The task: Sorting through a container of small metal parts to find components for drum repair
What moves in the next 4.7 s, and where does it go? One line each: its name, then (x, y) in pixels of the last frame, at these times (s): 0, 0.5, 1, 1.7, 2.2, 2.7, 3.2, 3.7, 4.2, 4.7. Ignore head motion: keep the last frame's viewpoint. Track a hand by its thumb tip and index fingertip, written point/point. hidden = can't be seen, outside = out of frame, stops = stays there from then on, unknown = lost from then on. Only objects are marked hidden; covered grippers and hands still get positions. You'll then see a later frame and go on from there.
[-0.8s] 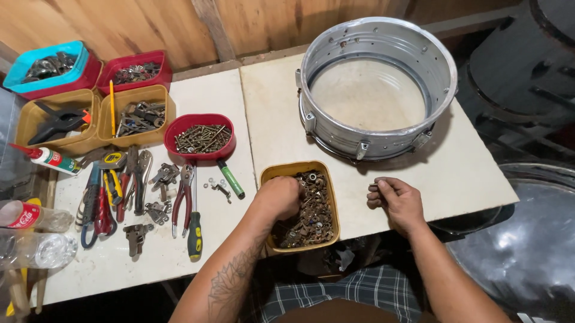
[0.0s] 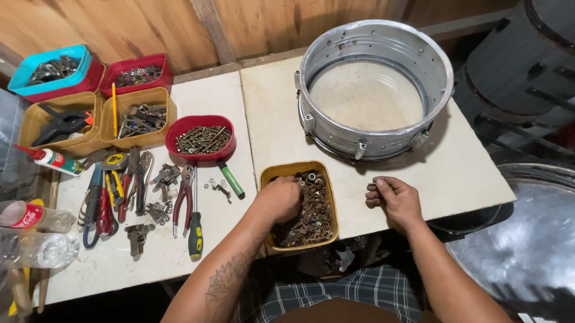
left hand: (295, 199)/(294, 197) (297, 192)/(297, 195) (304, 197)/(299, 195) (295, 193)/(296, 187) (295, 200)/(295, 196) (274, 170)/(275, 165) (294, 189)/(299, 183) (274, 180)/(282, 174) (269, 178)/(278, 172) (295, 200)/(298, 190)

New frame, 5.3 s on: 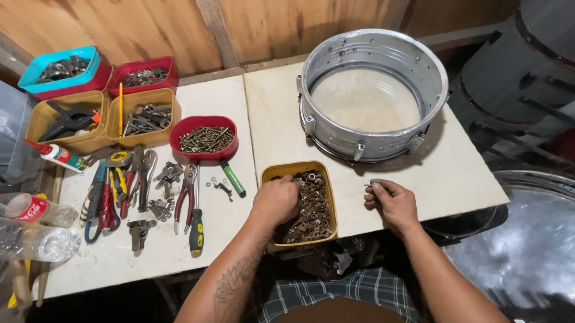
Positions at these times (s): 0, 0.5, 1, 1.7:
small thin metal screw: (368, 186) (355, 195) (334, 201) (322, 203)
right hand: (374, 184)/(371, 182) (359, 200)/(360, 193) (338, 207)/(340, 196) (331, 210)/(331, 202)

